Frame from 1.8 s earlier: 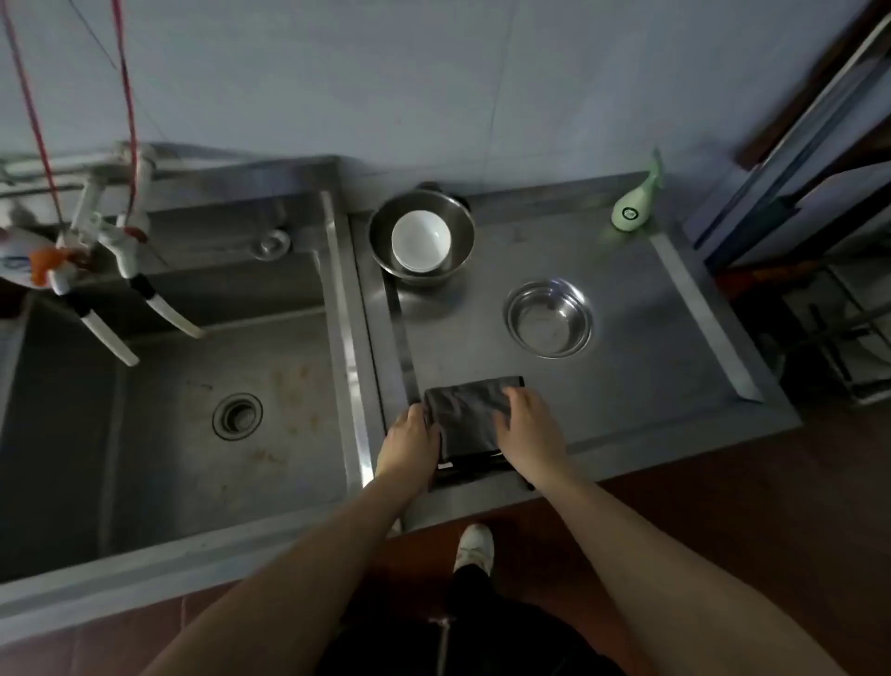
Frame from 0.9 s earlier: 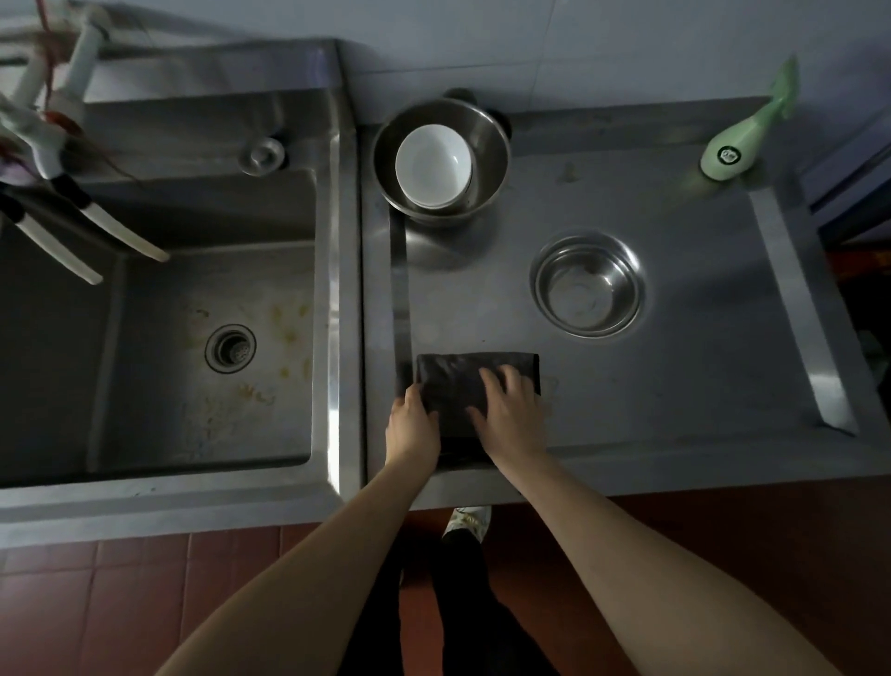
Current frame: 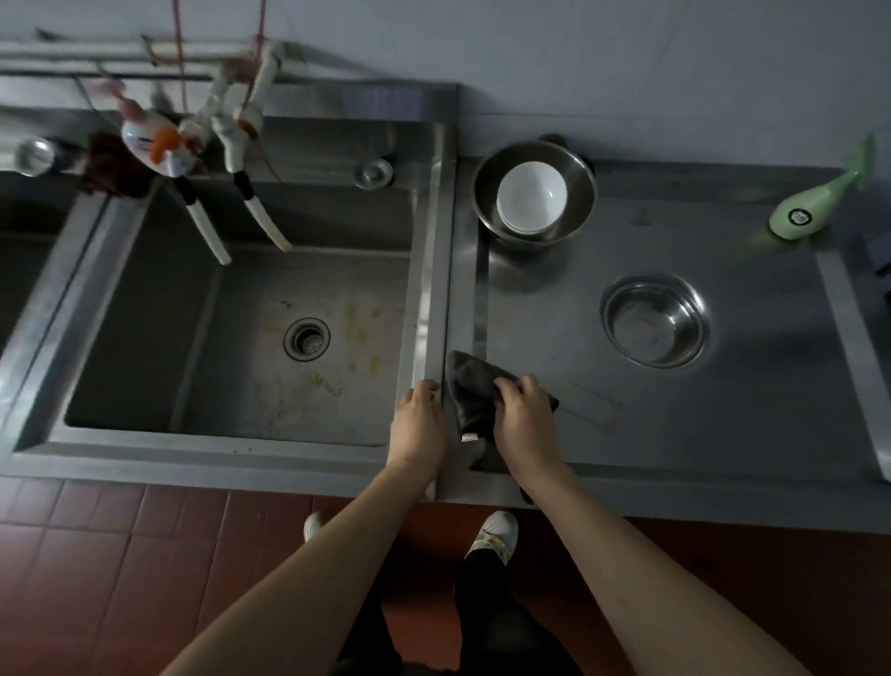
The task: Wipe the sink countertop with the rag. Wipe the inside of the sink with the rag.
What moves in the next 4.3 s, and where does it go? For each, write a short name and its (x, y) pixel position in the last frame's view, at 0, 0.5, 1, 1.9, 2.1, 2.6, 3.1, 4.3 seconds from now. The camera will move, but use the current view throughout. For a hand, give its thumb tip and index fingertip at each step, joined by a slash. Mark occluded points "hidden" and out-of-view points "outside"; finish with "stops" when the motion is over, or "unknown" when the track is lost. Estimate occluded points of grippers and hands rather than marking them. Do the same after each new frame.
dark gray rag: (487, 393) (330, 371) (249, 354) (234, 325) (239, 316) (251, 325) (259, 317) (277, 265)
left hand: (432, 400)/(435, 383) (234, 387)/(245, 372) (155, 366)/(166, 352) (135, 296)/(146, 278) (119, 280)/(137, 256) stops
right hand: (500, 404)/(503, 384) (335, 382)/(339, 364) (250, 361)/(252, 343) (232, 320)/(240, 310) (235, 313)/(241, 303) (224, 338)/(229, 315) (237, 326)/(235, 303) (255, 269)/(251, 253)

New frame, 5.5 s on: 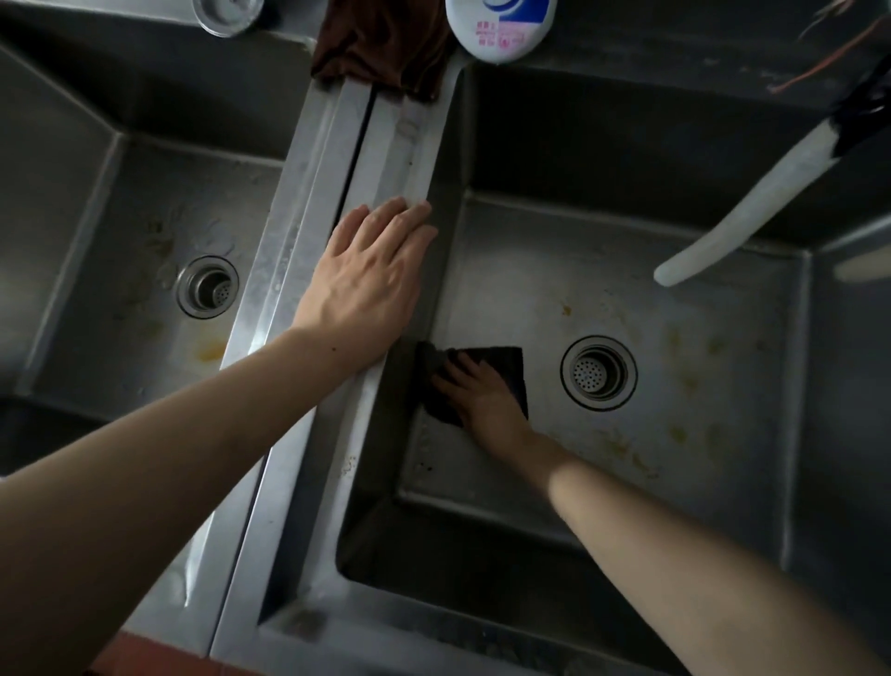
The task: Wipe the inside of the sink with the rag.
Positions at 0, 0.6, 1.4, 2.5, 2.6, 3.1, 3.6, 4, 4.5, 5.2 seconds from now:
dark gray rag: (473, 383) (477, 448) (479, 454) (538, 406) (542, 416) (554, 386) (594, 275) (547, 328) (641, 291) (662, 267)
left hand: (406, 266)/(423, 225) (384, 325)/(406, 276) (391, 325)/(407, 276) (421, 364)/(447, 318) (424, 367)/(449, 319) (482, 376)/(495, 343) (491, 393)/(491, 377) (493, 397)/(489, 382) (508, 393)/(519, 363) (508, 397)/(519, 364)
right hand: (457, 411)/(438, 381) (479, 480)/(440, 465) (471, 482)/(436, 473) (539, 423)/(506, 404) (540, 440)/(509, 422) (549, 394)/(525, 379) (579, 283)/(576, 258) (547, 339)/(530, 318) (634, 294)/(625, 265) (653, 261)/(645, 227)

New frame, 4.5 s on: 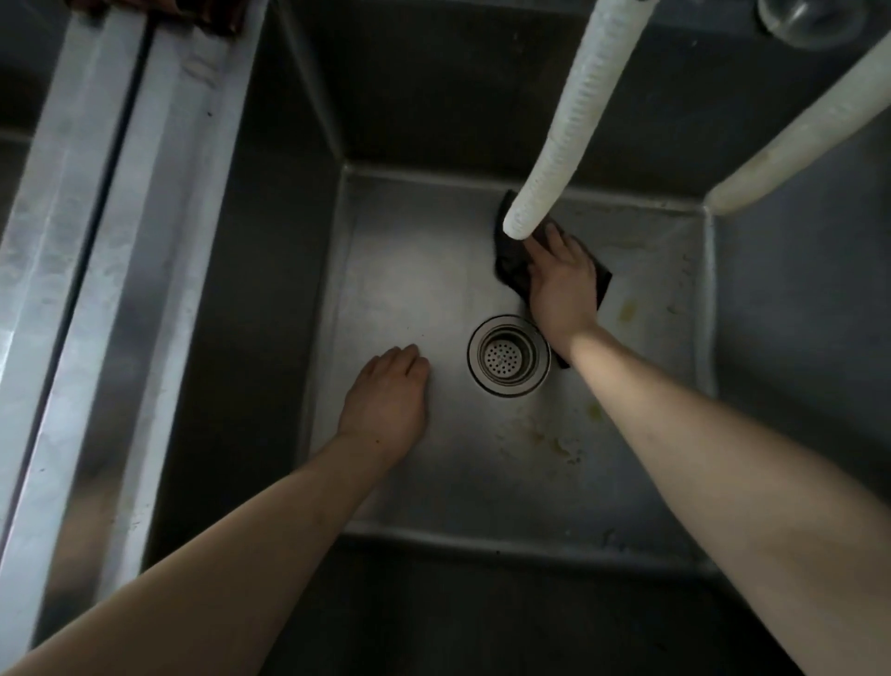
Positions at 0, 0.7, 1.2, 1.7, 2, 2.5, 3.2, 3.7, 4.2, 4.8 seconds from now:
dark gray rag: (543, 262) (563, 234) (570, 327) (565, 332) (527, 424) (521, 504) (603, 387) (572, 468) (607, 484) (586, 464)
left hand: (405, 391)/(418, 356) (406, 395)/(419, 356) (410, 399)/(421, 361) (404, 407)/(416, 370) (400, 430)/(410, 395) (383, 450)/(395, 422) (403, 461)/(416, 430) (421, 466)/(435, 436) (547, 467)/(571, 441) (585, 482)/(624, 451)
right hand: (535, 266)/(525, 236) (553, 228)/(541, 191) (576, 344)/(556, 312) (567, 345)/(549, 316) (535, 445)/(506, 414) (533, 527)/(489, 521) (609, 401)/(581, 372) (575, 487)/(542, 453) (795, 447)/(771, 414) outside

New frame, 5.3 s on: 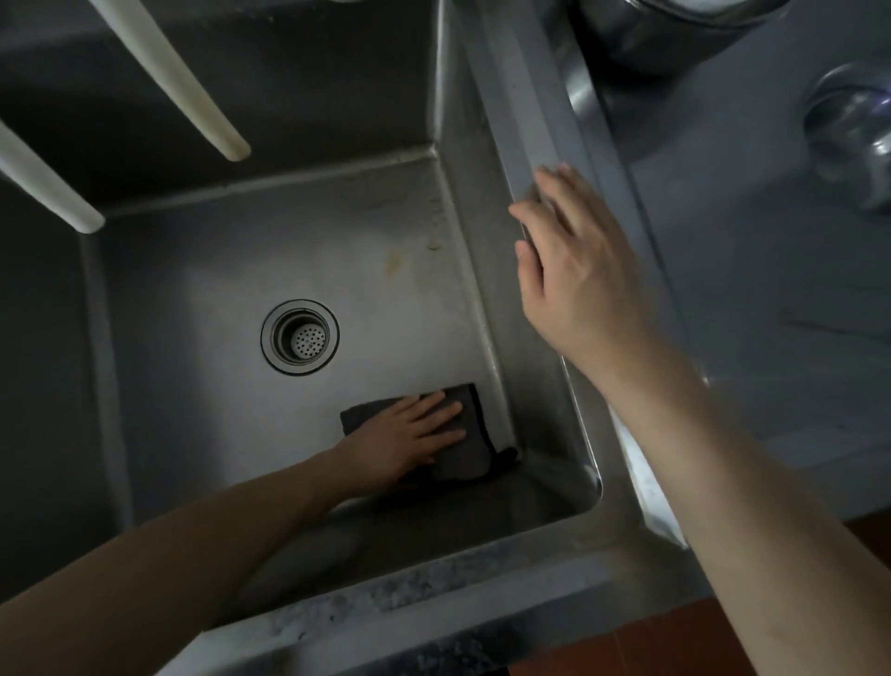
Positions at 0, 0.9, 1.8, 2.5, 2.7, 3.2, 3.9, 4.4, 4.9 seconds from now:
dark gray rag: (425, 439) (453, 380) (413, 257) (333, 196) (337, 197) (401, 179) (403, 178) (416, 250) (449, 378)
left hand: (429, 457)/(455, 428) (469, 397)/(482, 354) (422, 270)/(426, 229) (339, 212)/(335, 175) (360, 197)/(341, 173) (418, 185)/(416, 165) (406, 179)/(412, 151) (432, 267)/(442, 240) (460, 396)/(477, 361)
right hand: (533, 236)/(526, 205) (535, 235)/(526, 205) (515, 141)/(503, 119) (508, 139)/(497, 120) (506, 142)/(496, 125) (505, 138)/(494, 119) (509, 142)/(498, 121) (511, 144)/(499, 119) (510, 149)/(499, 127)

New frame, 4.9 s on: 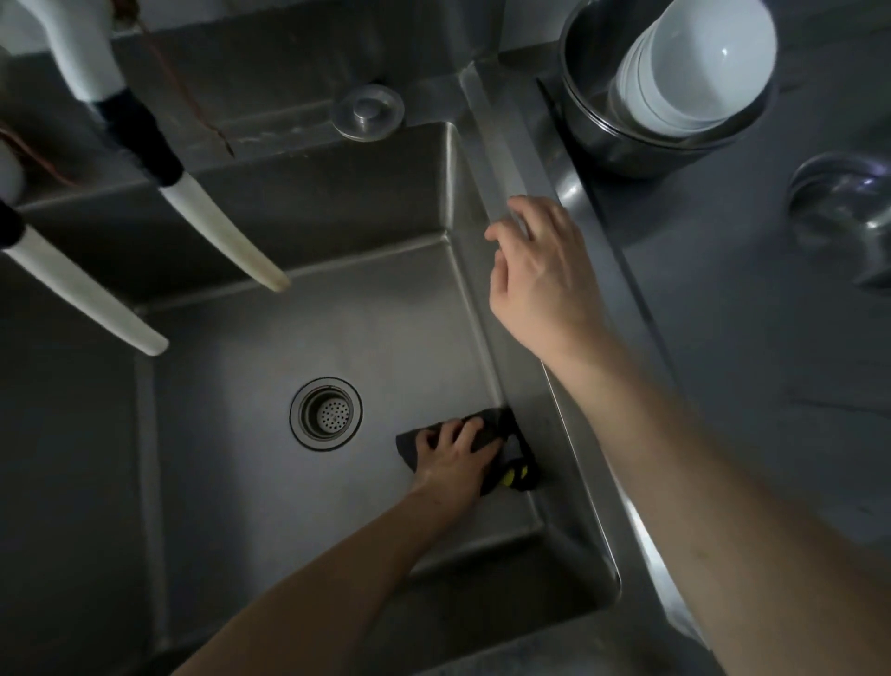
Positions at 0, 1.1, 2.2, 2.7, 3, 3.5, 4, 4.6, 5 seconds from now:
dark gray rag: (468, 452) (360, 534) (293, 523) (173, 584) (149, 607) (246, 545) (295, 569) (253, 572) (277, 579)
left hand: (479, 471)/(494, 434) (356, 546)/(393, 528) (245, 554)/(267, 508) (108, 626)/(99, 562) (98, 646)/(81, 593) (39, 670)/(70, 631) (49, 649)/(78, 616) (29, 661)/(54, 627) outside
right hand: (514, 258)/(503, 237) (427, 420)/(412, 408) (341, 508)/(333, 487) (190, 633)/(191, 497) (195, 606)/(172, 539) (278, 539)/(274, 506) (317, 592)/(288, 578) (277, 567)/(245, 571) (298, 589)/(272, 590)

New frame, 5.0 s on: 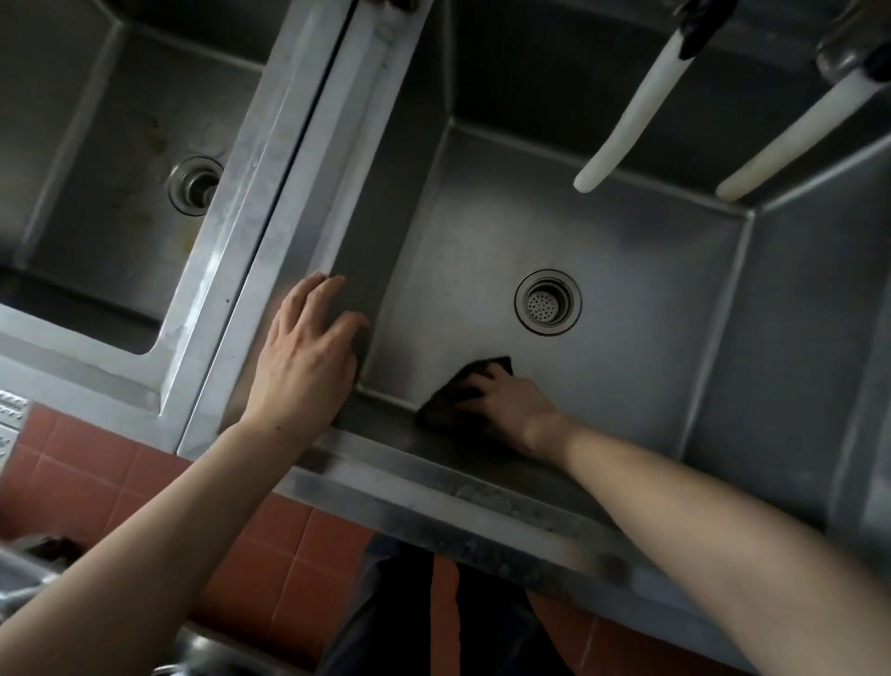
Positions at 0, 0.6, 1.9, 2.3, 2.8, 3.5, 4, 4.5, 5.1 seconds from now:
dark gray rag: (464, 399) (522, 423) (385, 307) (33, 283) outside outside outside (73, 44) (145, 85)
left hand: (339, 353)/(356, 329) (361, 340)/(364, 330) (164, 380)/(186, 332) outside outside outside outside outside outside
right hand: (478, 416)/(455, 403) (542, 429)/(517, 419) (421, 329)/(412, 286) (71, 308)/(62, 256) outside outside outside (85, 55)/(88, 46) (135, 97)/(148, 73)

